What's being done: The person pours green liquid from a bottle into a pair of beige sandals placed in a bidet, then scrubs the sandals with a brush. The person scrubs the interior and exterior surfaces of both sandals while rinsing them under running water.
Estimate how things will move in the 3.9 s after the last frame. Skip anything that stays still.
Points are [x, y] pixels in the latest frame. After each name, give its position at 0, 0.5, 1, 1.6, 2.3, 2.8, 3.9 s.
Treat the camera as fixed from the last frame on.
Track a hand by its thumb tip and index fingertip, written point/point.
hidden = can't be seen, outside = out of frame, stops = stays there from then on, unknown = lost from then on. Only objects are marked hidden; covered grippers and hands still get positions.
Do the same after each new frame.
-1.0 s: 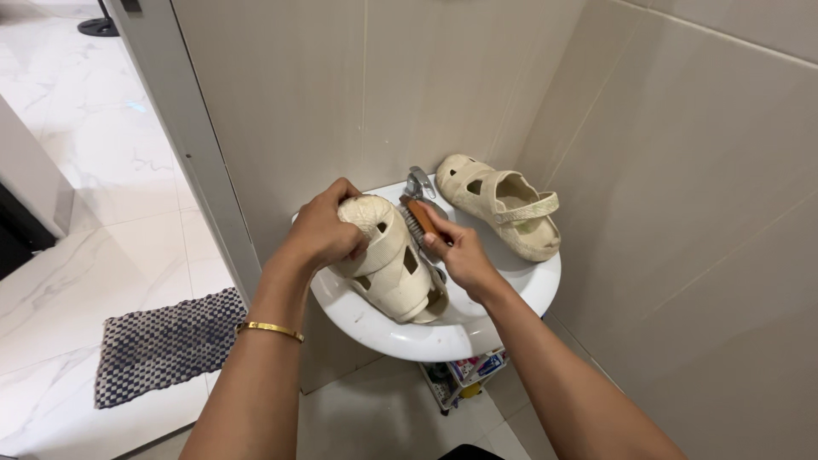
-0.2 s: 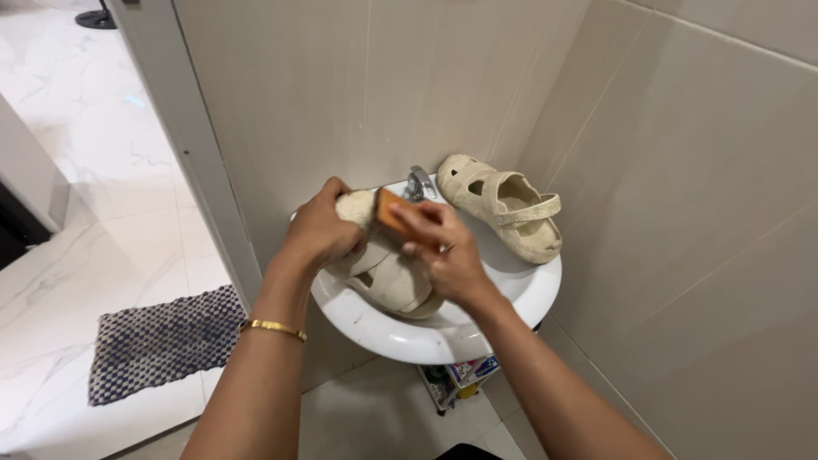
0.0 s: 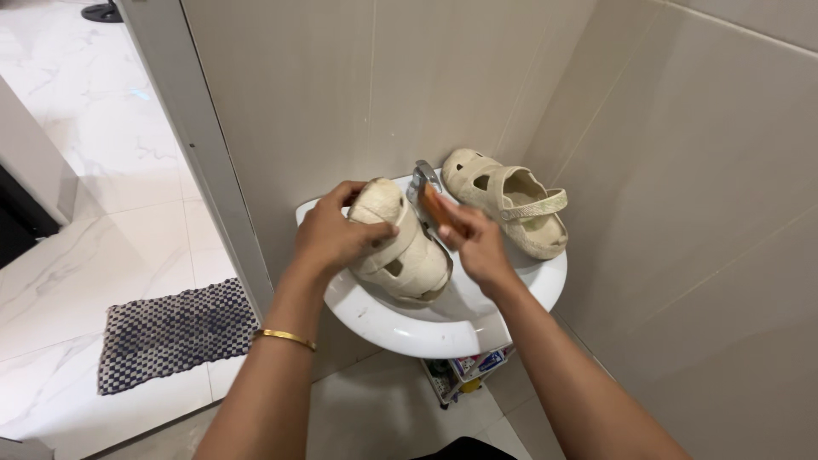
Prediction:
beige sandal: [399, 245] [415, 261] [418, 256] [411, 253] [410, 250] [441, 265] [491, 258]
orange scrub brush: [437, 212] [404, 181] [440, 181] [427, 178] [443, 211] [479, 189] [551, 227]
left hand: [390, 237]/[371, 191] [410, 238]/[403, 200] [411, 243]/[408, 196] [400, 245]/[397, 199] [427, 242]/[375, 176] [436, 283]/[435, 220] [503, 275]/[470, 233]
right hand: [431, 229]/[428, 191] [433, 205]/[411, 176] [450, 207]/[432, 177] [434, 209]/[416, 177] [455, 204]/[455, 181] [485, 192]/[482, 167] [552, 250]/[550, 216]

